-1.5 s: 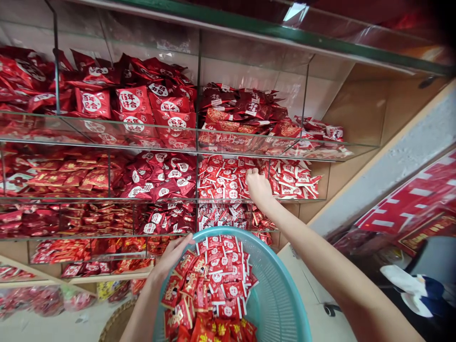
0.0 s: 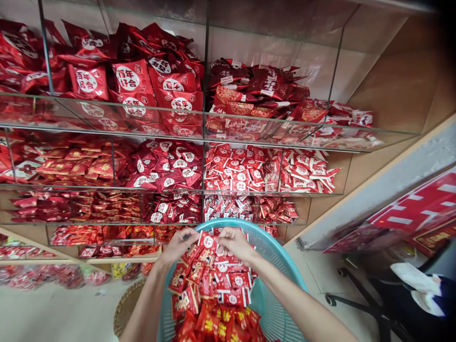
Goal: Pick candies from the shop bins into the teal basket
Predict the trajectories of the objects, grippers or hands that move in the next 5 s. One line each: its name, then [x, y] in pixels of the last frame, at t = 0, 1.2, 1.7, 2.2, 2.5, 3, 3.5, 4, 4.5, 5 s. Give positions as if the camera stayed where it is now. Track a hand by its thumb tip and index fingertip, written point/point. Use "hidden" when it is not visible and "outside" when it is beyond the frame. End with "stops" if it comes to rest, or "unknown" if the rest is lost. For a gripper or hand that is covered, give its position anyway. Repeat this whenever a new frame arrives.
teal plastic basket: [234, 300] [236, 301] [236, 301] [238, 297] [238, 296] [239, 297] [236, 292] [235, 284] [232, 281] [237, 282]
red and white candy packet: hidden hidden hidden hidden hidden [244, 179] [222, 221] [213, 235] hidden hidden
right hand: [214, 238]/[221, 241] [249, 261]/[260, 266] [245, 263]/[254, 271] [251, 206]/[254, 212] [238, 184]/[238, 181] [240, 183]/[243, 184] [223, 214]/[233, 216] [212, 231]/[216, 232] [223, 216]/[222, 223] [245, 183]/[232, 180]

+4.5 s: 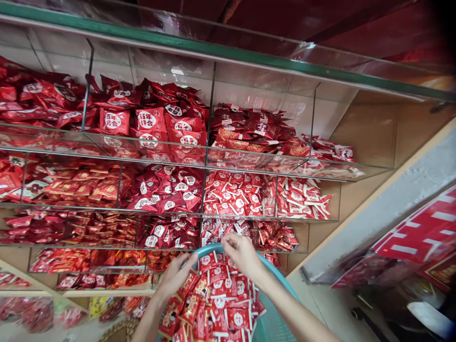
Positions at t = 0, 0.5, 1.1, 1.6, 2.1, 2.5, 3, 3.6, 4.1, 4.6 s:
teal plastic basket: [230, 320] [236, 322] [238, 328] [235, 333] [236, 330] [238, 330] [237, 333] [238, 338] outside outside
red and white candy packet: hidden hidden [242, 202] [235, 272] [233, 263] hidden hidden hidden hidden hidden
red and white candy packet: hidden hidden hidden hidden hidden hidden hidden hidden [231, 202] [227, 304]
right hand: [222, 241]/[221, 249] [244, 207]/[231, 203] [241, 209]/[233, 198] [237, 284]/[228, 272] [233, 265]/[229, 262] [239, 201]/[238, 206] [230, 207]/[236, 211] [222, 211]/[231, 208] [231, 210]/[234, 209] [233, 306]/[243, 304]

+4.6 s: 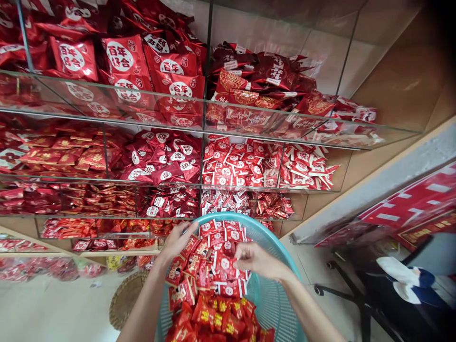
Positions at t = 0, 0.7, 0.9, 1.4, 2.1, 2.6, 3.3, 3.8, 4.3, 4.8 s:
teal plastic basket: [234, 294] [233, 291] [233, 290] [233, 285] [234, 289] [234, 293] [234, 294] [234, 291] stops
red and white candy packet: [225, 263] [227, 288] [224, 289] stops
red and white candy packet: hidden hidden hidden hidden [221, 172] [222, 174] [225, 283] [224, 280] stops
right hand: [231, 265]/[240, 263] [228, 291]/[238, 284] [228, 289]/[241, 291] [233, 215]/[237, 221] [222, 183]/[222, 176] [223, 177]/[225, 178] [228, 274]/[236, 276] [231, 267]/[233, 272] [246, 179]/[249, 181] [245, 181]/[251, 174]

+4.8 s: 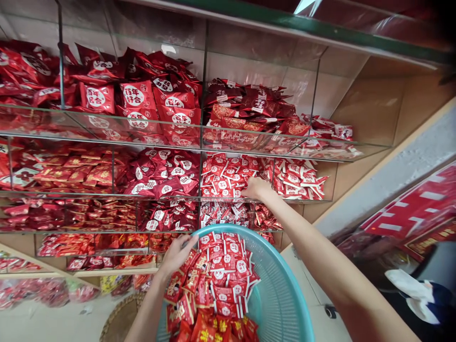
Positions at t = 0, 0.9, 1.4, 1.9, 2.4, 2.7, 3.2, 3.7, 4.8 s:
red and white candy packet: hidden [224, 265] [221, 284] [221, 284] [221, 284] [221, 284] [221, 284] [221, 284] hidden
red and white candy packet: hidden hidden hidden hidden [224, 182] [227, 184] [228, 245] [220, 269] hidden
right hand: [242, 193]/[248, 186] [228, 272]/[221, 257] [222, 267]/[220, 253] [225, 189]/[217, 183] [224, 189]/[217, 179] [225, 189]/[221, 178] [227, 254]/[219, 237] [222, 279]/[217, 263] [253, 229]/[255, 234]

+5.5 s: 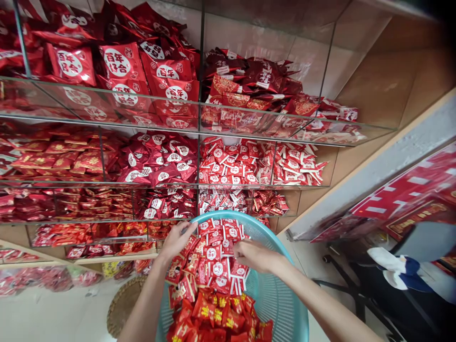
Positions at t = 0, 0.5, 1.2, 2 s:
right hand: [241, 259]/[239, 264] [232, 253]/[231, 258] [223, 180]/[219, 176] [226, 180]/[226, 181]

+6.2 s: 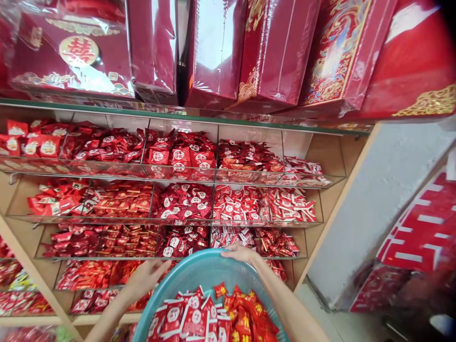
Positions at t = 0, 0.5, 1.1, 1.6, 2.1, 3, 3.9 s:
teal plastic basket: [211, 325] outside outside outside outside outside outside
red and white candy packet: hidden hidden hidden hidden hidden [226, 287] [196, 335]
red and yellow candy packet: [221, 290] [221, 290] [222, 276] [223, 266] [233, 285] hidden hidden
left hand: [172, 265]/[163, 281] [208, 250]/[203, 260] [206, 246]/[201, 255] [208, 244]/[203, 250] [211, 243]/[205, 248] [212, 244]/[206, 249] [192, 255]/[186, 264]

